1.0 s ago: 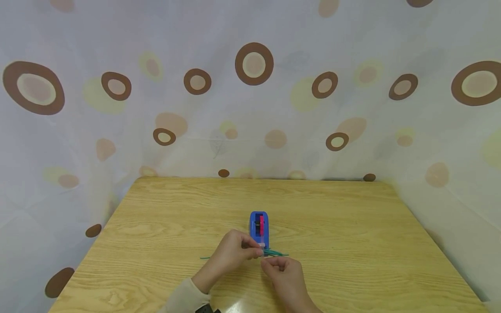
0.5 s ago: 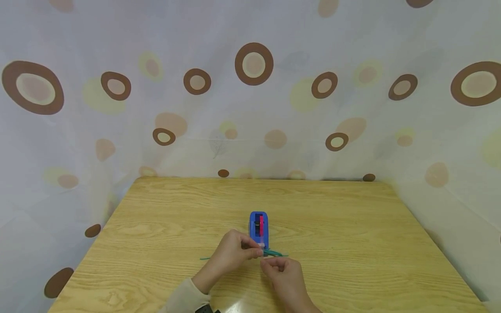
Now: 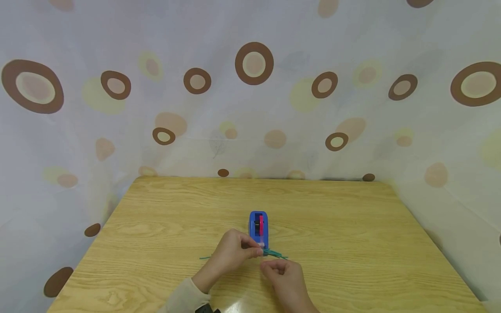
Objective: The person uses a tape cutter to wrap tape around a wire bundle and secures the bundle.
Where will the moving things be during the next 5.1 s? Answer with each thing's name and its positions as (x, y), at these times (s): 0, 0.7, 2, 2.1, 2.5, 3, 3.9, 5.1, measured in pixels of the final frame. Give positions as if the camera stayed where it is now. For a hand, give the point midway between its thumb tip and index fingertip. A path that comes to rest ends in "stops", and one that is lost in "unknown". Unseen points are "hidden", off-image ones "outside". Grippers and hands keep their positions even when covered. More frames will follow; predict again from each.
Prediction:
right hand: (266, 259) (265, 255) (271, 237) (272, 236) (273, 231) (273, 230) (273, 230) (268, 243)

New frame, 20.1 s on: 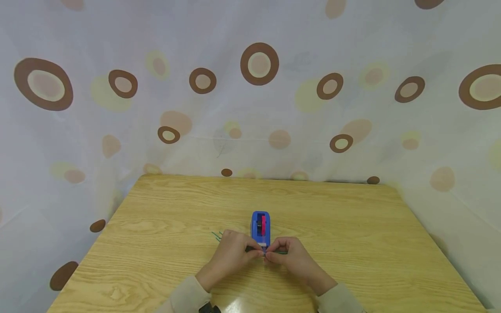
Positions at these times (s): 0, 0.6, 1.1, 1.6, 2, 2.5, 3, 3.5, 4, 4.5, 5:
left hand: (269, 248) (268, 248) (268, 249) (269, 248) (269, 248) (269, 247) (268, 248) (269, 246) (268, 245) (267, 242) (266, 234)

